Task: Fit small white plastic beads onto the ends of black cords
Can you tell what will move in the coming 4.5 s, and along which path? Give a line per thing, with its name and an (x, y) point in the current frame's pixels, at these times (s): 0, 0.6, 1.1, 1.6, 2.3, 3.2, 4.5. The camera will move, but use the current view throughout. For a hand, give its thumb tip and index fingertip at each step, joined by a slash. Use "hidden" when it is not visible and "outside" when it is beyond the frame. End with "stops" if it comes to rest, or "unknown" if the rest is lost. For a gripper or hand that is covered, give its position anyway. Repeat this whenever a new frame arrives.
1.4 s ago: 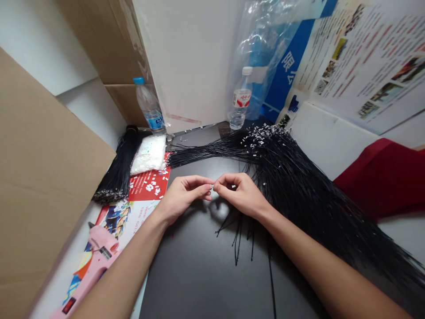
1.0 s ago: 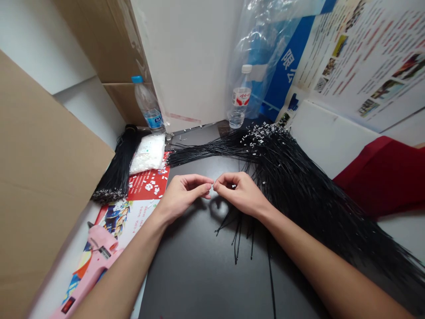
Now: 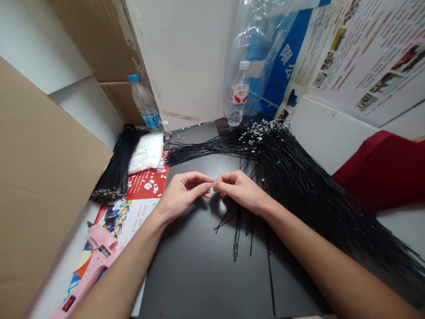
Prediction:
right hand: (214, 187)/(216, 195) (212, 185)/(214, 193) (210, 181)/(211, 186) (212, 180)/(212, 187) stops

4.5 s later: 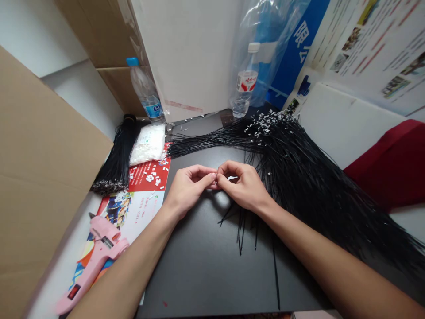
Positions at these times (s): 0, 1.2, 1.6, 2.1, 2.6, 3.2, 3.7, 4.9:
black cord: (217, 175) (217, 175) (216, 175) (213, 176) (211, 162) (311, 118) hidden hidden
small white plastic bead: (216, 175) (216, 176) (215, 176) (213, 173) (189, 156) hidden hidden hidden
left hand: (221, 175)/(218, 174) (219, 175)/(217, 174) (217, 176)/(217, 175) (213, 173)/(213, 172) (190, 157)/(190, 155) (151, 148)/(152, 144) (165, 169)/(169, 171) (201, 164)/(197, 162)
right hand: (217, 178)/(217, 182) (218, 177)/(218, 181) (217, 179)/(217, 183) (215, 176)/(213, 180) (228, 172)/(227, 172) (291, 108)/(301, 116) (208, 147)/(206, 145) unknown

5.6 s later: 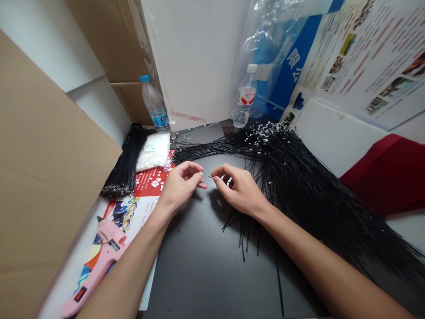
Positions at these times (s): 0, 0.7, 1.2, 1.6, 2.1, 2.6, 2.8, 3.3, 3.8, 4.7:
small white plastic bead: (202, 174) (206, 172) (212, 176) (212, 177) (213, 177) (213, 178) (213, 178) (215, 180) stops
left hand: (205, 174)/(203, 171) (210, 174)/(207, 171) (214, 177)/(212, 174) (215, 178)/(213, 175) (216, 179)/(214, 176) (217, 180)/(215, 176) (219, 180)/(215, 177) (219, 181)/(216, 180) stops
right hand: (216, 179)/(212, 180) (214, 180)/(213, 183) (216, 179)/(214, 183) (216, 180)/(214, 184) (216, 180)/(214, 185) (217, 180)/(215, 185) (217, 181)/(216, 186) stops

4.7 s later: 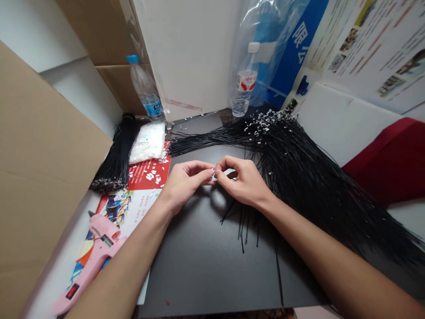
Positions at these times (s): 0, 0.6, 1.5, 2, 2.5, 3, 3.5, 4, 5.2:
black cord: (215, 171) (215, 172) (208, 159) (296, 125) hidden hidden hidden hidden hidden
black cord: hidden hidden hidden hidden hidden (175, 83) outside (213, 162) (215, 167)
small white plastic bead: (214, 171) (214, 173) (178, 149) hidden hidden hidden hidden hidden hidden
small white plastic bead: hidden hidden hidden hidden hidden hidden (190, 153) (208, 162) (213, 170)
left hand: (219, 171)/(216, 170) (222, 172)/(217, 171) (181, 149)/(178, 148) unknown
right hand: (217, 172)/(216, 178) (218, 174)/(216, 178) (221, 169)/(221, 174) (281, 130)/(294, 129) (176, 148)/(174, 148) (187, 89)/(176, 87) (212, 40)/(200, 53) (215, 161)/(214, 169) (210, 166)/(213, 170)

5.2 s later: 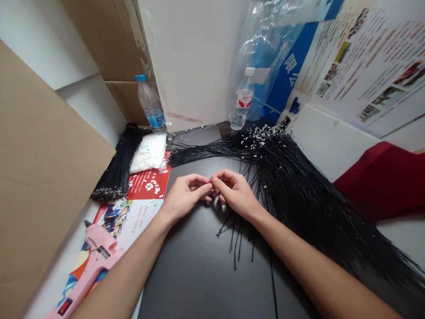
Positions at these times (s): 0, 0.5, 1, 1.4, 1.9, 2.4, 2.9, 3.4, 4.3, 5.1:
left hand: (218, 184)/(213, 185) (212, 179)/(209, 180) (212, 178)/(209, 178) (213, 180)/(211, 181) (215, 182)/(213, 183) (215, 182)/(213, 181) (214, 181)/(214, 182) (215, 182)/(211, 184) (212, 189)/(210, 191) (212, 184)/(203, 187)
right hand: (208, 179)/(211, 183) (211, 180)/(212, 185) (213, 182)/(212, 185) (215, 183)/(211, 187) (213, 184)/(210, 188) (212, 184)/(211, 189) (210, 183)/(212, 187) (209, 181)/(213, 185) (211, 184)/(211, 188) (212, 189)/(211, 192)

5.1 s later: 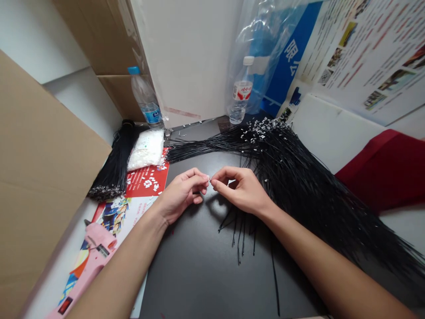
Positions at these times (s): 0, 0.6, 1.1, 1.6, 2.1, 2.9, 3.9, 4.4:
small white plastic bead: (209, 179) (210, 180) (213, 179) (211, 176) (211, 176) (212, 175) (209, 170) (200, 165)
left hand: (212, 178)/(202, 182) (213, 179)/(204, 183) (218, 178)/(209, 184) (215, 174)/(211, 180) (216, 175)/(212, 181) (217, 176)/(214, 181) (215, 176)/(211, 176) (209, 170)/(205, 170)

